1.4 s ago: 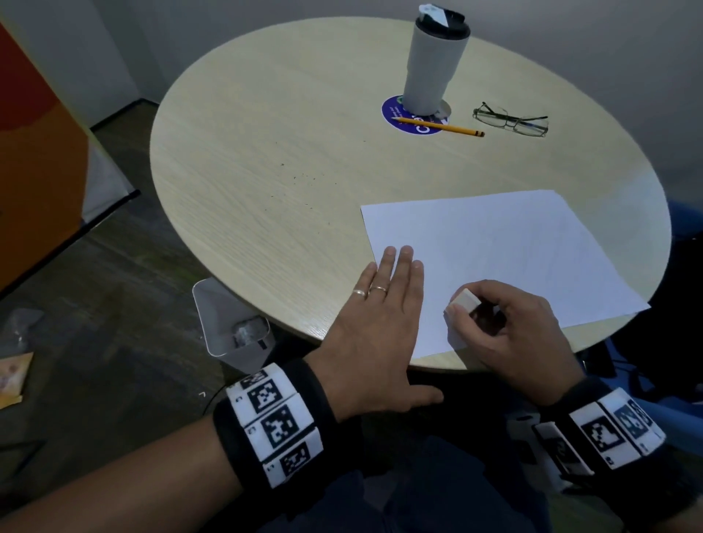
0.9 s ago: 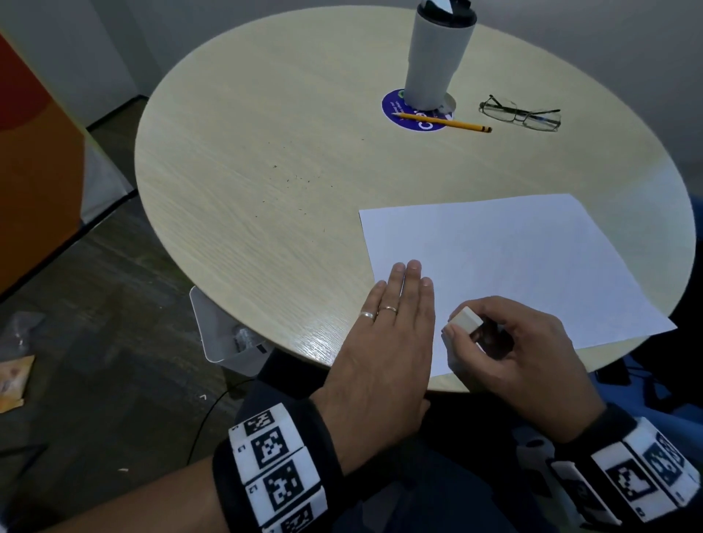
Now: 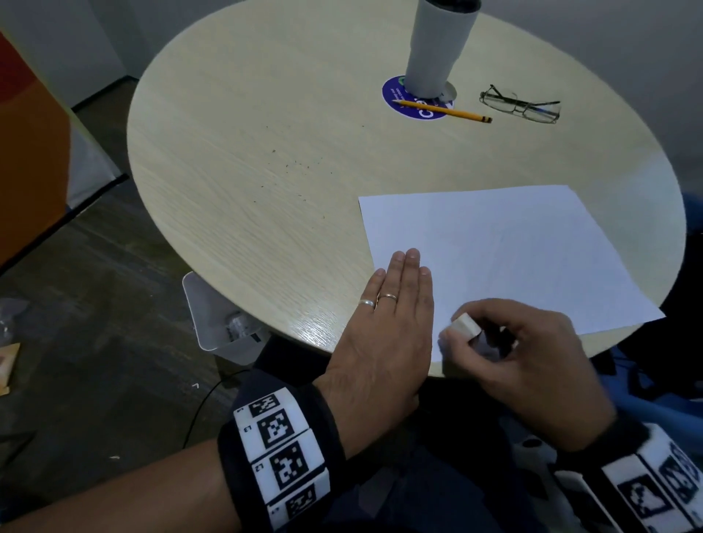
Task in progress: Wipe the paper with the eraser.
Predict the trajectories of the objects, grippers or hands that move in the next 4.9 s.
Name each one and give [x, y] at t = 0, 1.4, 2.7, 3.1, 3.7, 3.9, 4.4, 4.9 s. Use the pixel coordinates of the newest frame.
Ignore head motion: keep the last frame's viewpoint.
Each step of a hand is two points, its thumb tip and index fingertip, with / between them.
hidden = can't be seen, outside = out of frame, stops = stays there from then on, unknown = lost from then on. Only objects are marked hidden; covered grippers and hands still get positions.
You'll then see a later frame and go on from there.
white eraser: [465, 327] [488, 278] [538, 250] [572, 301] [540, 311] [543, 312] [563, 312] [547, 308]
white sheet of paper: [500, 262] [500, 262] [424, 224] stops
left hand: [419, 351]/[413, 261] [445, 379]/[402, 270] [435, 397]/[471, 319] [437, 398]/[470, 316] [438, 400]/[471, 313] [436, 402]/[470, 314] stops
right hand: [448, 341]/[456, 347] [479, 287]/[484, 301] [524, 263]/[531, 255] [556, 310]/[567, 313] [523, 320]/[534, 326] [524, 316]/[535, 321] [544, 319]/[556, 327] [531, 317]/[541, 322]

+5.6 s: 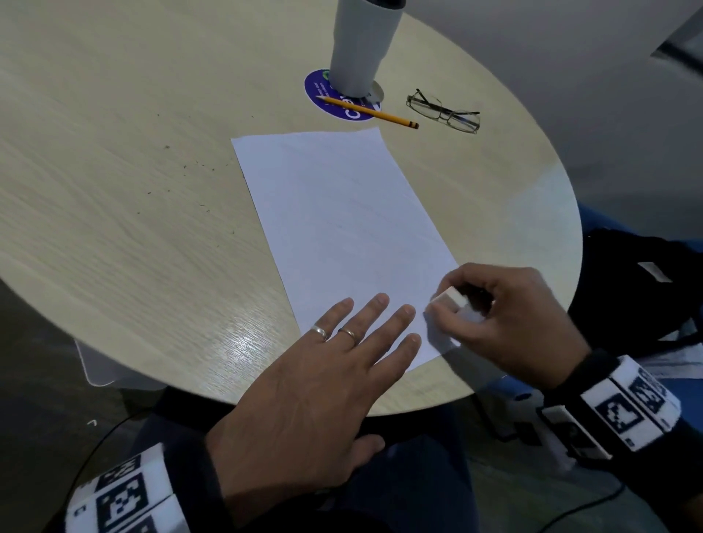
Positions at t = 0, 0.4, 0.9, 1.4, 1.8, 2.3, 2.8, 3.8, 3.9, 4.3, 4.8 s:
white eraser: [449, 300] [453, 285] [470, 254] [489, 290] [486, 315] [476, 326] [477, 335] [427, 310] [402, 320] [427, 308] [409, 343]
white sheet of paper: [346, 236] [346, 236] [360, 244] [412, 232] [426, 238] [426, 255] stops
left hand: [375, 444]/[400, 336] [370, 445]/[398, 338] [388, 454]/[398, 347] [411, 335]/[347, 267] [430, 388]/[424, 300] [394, 380]/[364, 280] [382, 334]/[341, 314] [366, 360]/[355, 251] [367, 359]/[355, 251] [353, 362]/[354, 254] [352, 370]/[336, 252]
right hand: [435, 312]/[441, 313] [442, 294]/[445, 299] [457, 262]/[464, 257] [483, 299]/[483, 287] [485, 331]/[480, 315] [468, 341]/[479, 341] [475, 348]/[476, 339] [415, 318]/[426, 336] [388, 330]/[399, 350] [414, 318]/[426, 337] [394, 358]/[405, 369]

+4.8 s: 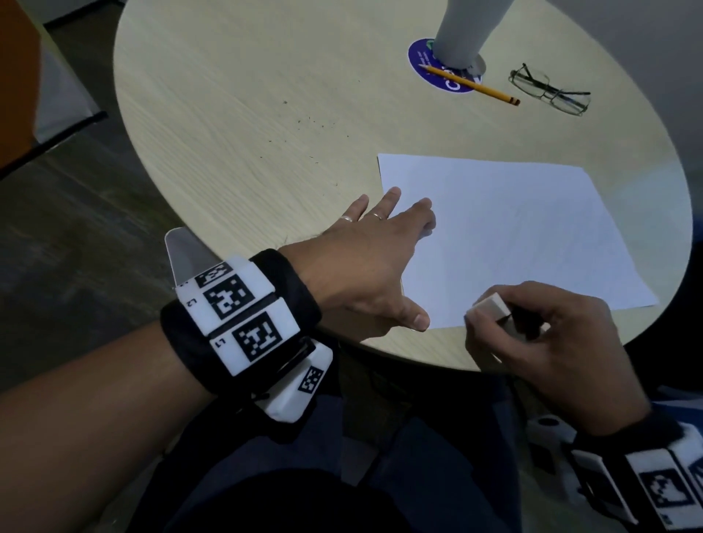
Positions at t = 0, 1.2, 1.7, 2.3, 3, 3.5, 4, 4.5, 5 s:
white eraser: [492, 308] [483, 300] [498, 291] [476, 283] [489, 276] [496, 267] [490, 262] [460, 264] [496, 243]
left hand: [431, 323]/[427, 214] [428, 323]/[425, 212] [428, 323]/[426, 206] [459, 318]/[449, 218] [457, 320]/[450, 220] stops
right hand: [474, 320]/[485, 330] [466, 311]/[479, 325] [483, 297]/[497, 316] [463, 289]/[473, 298] [474, 280]/[486, 304] [481, 276]/[497, 299] [476, 270]/[483, 288] [447, 277]/[463, 298] [484, 247]/[493, 271]

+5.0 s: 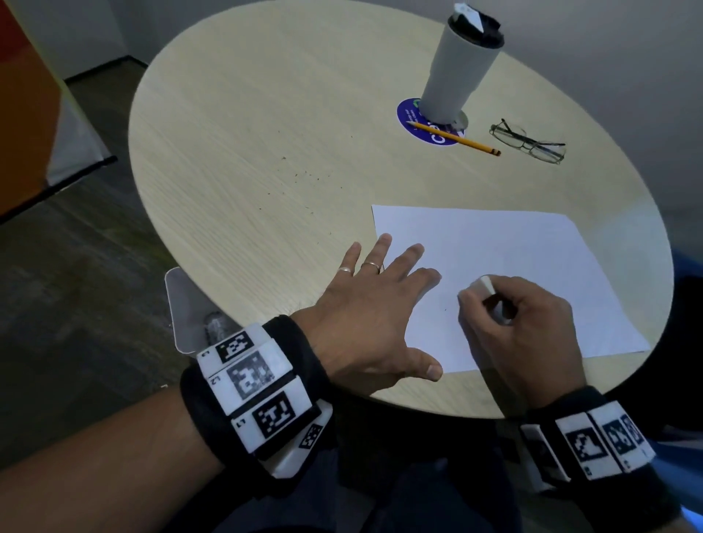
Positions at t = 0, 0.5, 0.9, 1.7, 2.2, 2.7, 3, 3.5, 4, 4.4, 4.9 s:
white eraser: [482, 288] [510, 304] [544, 297] [554, 301] [550, 299] [549, 298] [550, 297] [544, 298] [555, 309] [534, 341] [515, 348]
left hand: [445, 366]/[438, 267] [442, 366]/[438, 271] [464, 360]/[448, 273] [522, 434]/[525, 349] [433, 318]/[424, 237] [411, 262]/[394, 195] [376, 259]/[373, 196] [346, 246]/[327, 175] [440, 349]/[443, 285] [455, 369]/[455, 293] [450, 379]/[461, 293]
right hand: [472, 292]/[481, 316] [489, 304]/[493, 314] [531, 289]/[530, 298] [541, 293]/[539, 310] [534, 293]/[535, 308] [530, 291]/[532, 305] [531, 293]/[532, 305] [524, 294]/[528, 308] [537, 309]/[541, 316] [511, 342]/[518, 351] [497, 353]/[504, 363]

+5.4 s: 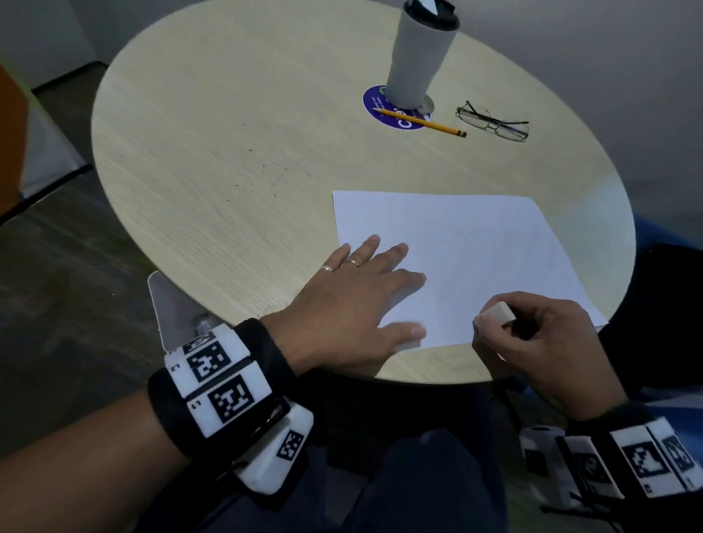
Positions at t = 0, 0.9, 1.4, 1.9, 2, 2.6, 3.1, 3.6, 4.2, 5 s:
white eraser: [498, 314] [506, 314] [457, 325] [522, 296] [538, 288] [528, 301] [528, 291] [477, 301] [447, 318] [462, 309]
right hand: [482, 323]/[485, 332] [495, 320]/[504, 336] [446, 332]/[461, 350] [504, 300]/[503, 309] [535, 291]/[514, 297] [544, 292]/[518, 271] [577, 267]/[511, 291] [453, 304]/[467, 310] [439, 324]/[450, 328] [452, 318]/[453, 324]

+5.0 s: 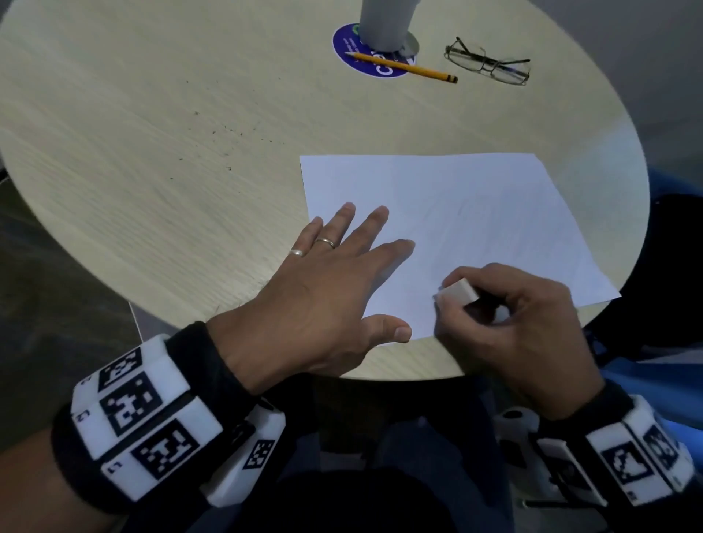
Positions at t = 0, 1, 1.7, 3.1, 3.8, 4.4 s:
white eraser: [458, 293] [463, 286] [471, 264] [488, 268] [496, 266] [474, 278]
right hand: [446, 304]/[448, 312] [450, 294]/[451, 306] [459, 272]/[461, 280] [477, 273]/[482, 287] [483, 274]/[487, 285] [463, 286]/[464, 295]

